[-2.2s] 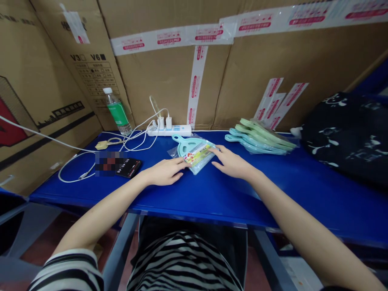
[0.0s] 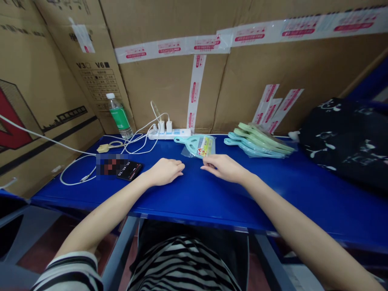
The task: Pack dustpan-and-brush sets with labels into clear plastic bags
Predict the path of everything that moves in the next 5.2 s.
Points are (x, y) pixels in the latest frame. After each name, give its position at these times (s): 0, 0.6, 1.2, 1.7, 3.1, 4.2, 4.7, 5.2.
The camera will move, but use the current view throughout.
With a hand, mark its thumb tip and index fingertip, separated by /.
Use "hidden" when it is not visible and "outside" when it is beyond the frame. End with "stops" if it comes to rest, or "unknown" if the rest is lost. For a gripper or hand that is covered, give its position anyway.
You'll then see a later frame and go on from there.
left hand: (181, 173)/(176, 175) (185, 177)/(194, 175) (187, 183)/(189, 184) (186, 184)/(190, 183) (185, 184)/(186, 182) (184, 181)/(186, 181) (184, 182)/(188, 180) (184, 182)/(189, 180)
right hand: (200, 166)/(208, 172) (192, 179)/(196, 180) (185, 183)/(183, 179) (184, 186)/(173, 168) (191, 177)/(189, 179) stops

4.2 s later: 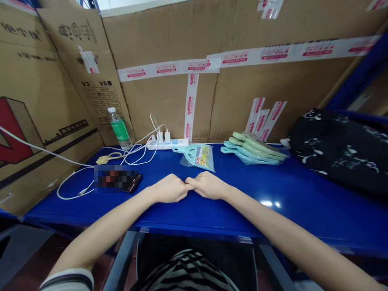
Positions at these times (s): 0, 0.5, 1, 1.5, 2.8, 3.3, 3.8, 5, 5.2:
left hand: (184, 191)/(186, 190) (185, 192)/(188, 190) (185, 192)/(190, 190) (184, 191)/(192, 185) stops
right hand: (190, 186)/(188, 188) (190, 186)/(188, 187) (190, 186)/(187, 187) (192, 184)/(193, 188) (223, 155)/(225, 157) (237, 155)/(236, 156) (234, 156)/(230, 155) (224, 159)/(231, 136) (226, 157)/(231, 136)

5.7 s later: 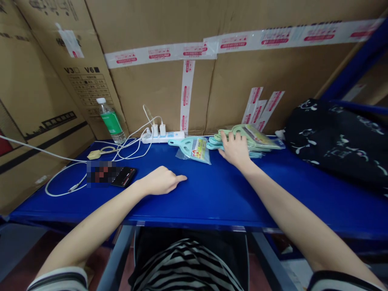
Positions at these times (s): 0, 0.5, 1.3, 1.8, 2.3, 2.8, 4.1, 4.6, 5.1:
light blue dustpan: (189, 148) (189, 148) (189, 148) (186, 148) (178, 152) (171, 152) (173, 150) stops
light blue hand brush: (188, 147) (188, 147) (188, 147) (185, 147) (177, 151) (169, 151) (172, 149) stops
colorful paper label: (199, 149) (199, 149) (199, 149) (194, 151) (189, 155) (183, 156) stops
clear plastic bag: (194, 151) (194, 151) (194, 151) (192, 153) (186, 157) (179, 157) stops
stack of bagged blue and green dustpan sets: (244, 141) (233, 144) (225, 150) (224, 150) (217, 153) (214, 151) (211, 149) stops
left hand: (176, 182)/(184, 179) (176, 182)/(185, 180) (181, 167)/(189, 159) (186, 164)/(188, 161) (181, 165)/(184, 167) (172, 164)/(176, 167) (177, 164)/(181, 166) (182, 165)/(183, 167) (181, 165)/(182, 167)
right hand: (220, 148)/(220, 132) (210, 153)/(207, 135) (218, 142)/(220, 133) (225, 142)/(219, 137) (211, 166)/(206, 139) (208, 161)/(204, 145) (216, 147)/(214, 146) (218, 144)/(215, 146) (217, 148)/(219, 146)

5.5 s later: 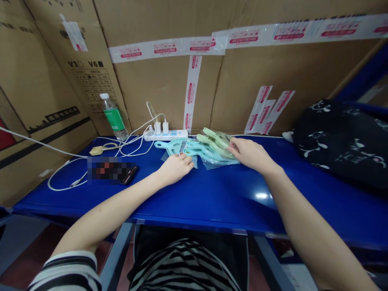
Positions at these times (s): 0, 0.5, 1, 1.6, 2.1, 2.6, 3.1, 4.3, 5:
light blue dustpan: (176, 148) (176, 148) (176, 149) (176, 148) (177, 148) (176, 148) (177, 149) (177, 179) (179, 175)
light blue hand brush: (175, 147) (175, 147) (175, 148) (175, 147) (175, 147) (175, 147) (176, 148) (174, 176) (176, 173)
colorful paper label: (185, 152) (186, 152) (185, 154) (185, 152) (186, 152) (188, 149) (188, 155) (187, 177) (188, 170)
clear plastic bag: (182, 153) (182, 153) (182, 154) (181, 153) (182, 153) (182, 151) (183, 154) (184, 183) (187, 179)
stack of bagged blue and green dustpan sets: (215, 149) (216, 148) (217, 149) (223, 149) (227, 150) (229, 149) (232, 147) stops
left hand: (185, 166)/(187, 167) (185, 167)/(186, 168) (186, 166)/(185, 168) (185, 167)/(186, 168) (186, 168)/(187, 168) (183, 164)/(187, 163) (178, 163)/(184, 162) (176, 163)/(176, 162) (170, 160)/(172, 157)
right hand: (228, 147)/(230, 152) (228, 146)/(227, 152) (215, 148)/(217, 134) (212, 151)/(213, 144) (204, 156)/(210, 138) (207, 152)/(215, 137) (208, 153)/(209, 137) (197, 174)/(201, 173) (189, 175)/(190, 155)

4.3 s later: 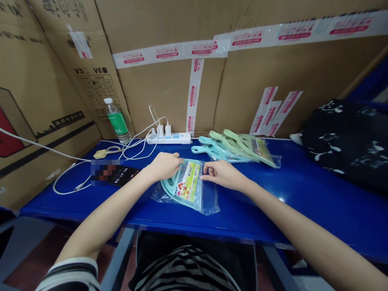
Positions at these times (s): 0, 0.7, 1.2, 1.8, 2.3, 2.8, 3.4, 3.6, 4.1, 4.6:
light blue dustpan: (180, 184) (182, 179) (188, 190) (187, 197) (190, 175) (191, 175) (196, 171) (197, 166) (198, 160) (211, 157)
light blue hand brush: (177, 180) (179, 177) (184, 186) (184, 193) (186, 172) (189, 172) (194, 168) (195, 163) (197, 157) (209, 154)
colorful paper label: (190, 182) (191, 175) (221, 160) (174, 151) stops
clear plastic bag: (187, 188) (190, 183) (196, 193) (195, 202) (191, 178) (193, 179) (195, 177) (194, 174) (191, 170) (174, 162)
left hand: (178, 167)/(179, 166) (173, 164)/(175, 161) (174, 168)/(179, 167) (175, 173)/(181, 166) (172, 159)/(179, 151) (164, 161)/(174, 157) (175, 154)/(174, 147) (175, 157)/(174, 147) (180, 163)/(174, 146) (163, 153)/(164, 141)
right hand: (200, 178)/(204, 178) (192, 179)/(193, 159) (220, 159)/(207, 153) (176, 144)/(172, 143) (197, 161)/(199, 162) (200, 158)/(205, 158) (205, 153)/(209, 152) (206, 150)/(210, 150) (211, 146)/(216, 146) (218, 144)/(221, 142)

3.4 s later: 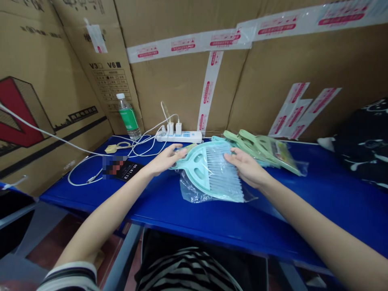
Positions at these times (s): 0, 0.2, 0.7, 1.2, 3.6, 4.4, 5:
light blue dustpan: (208, 172) (209, 168) (211, 161) (225, 158) (209, 180) (203, 185) (201, 180)
light blue hand brush: (206, 169) (207, 164) (209, 158) (223, 155) (207, 176) (200, 181) (197, 182)
clear plastic bag: (209, 180) (209, 177) (204, 172) (186, 162) hidden (126, 151) (126, 151)
left hand: (186, 153)/(184, 146) (186, 156)/(185, 146) (192, 163)/(185, 144) (174, 151)/(174, 139) unknown
right hand: (219, 154)/(224, 153) (221, 151)/(225, 151) (226, 147)/(231, 147) (234, 145)/(237, 142) (218, 163)/(214, 151) (201, 189)/(197, 180) (193, 202)/(199, 198)

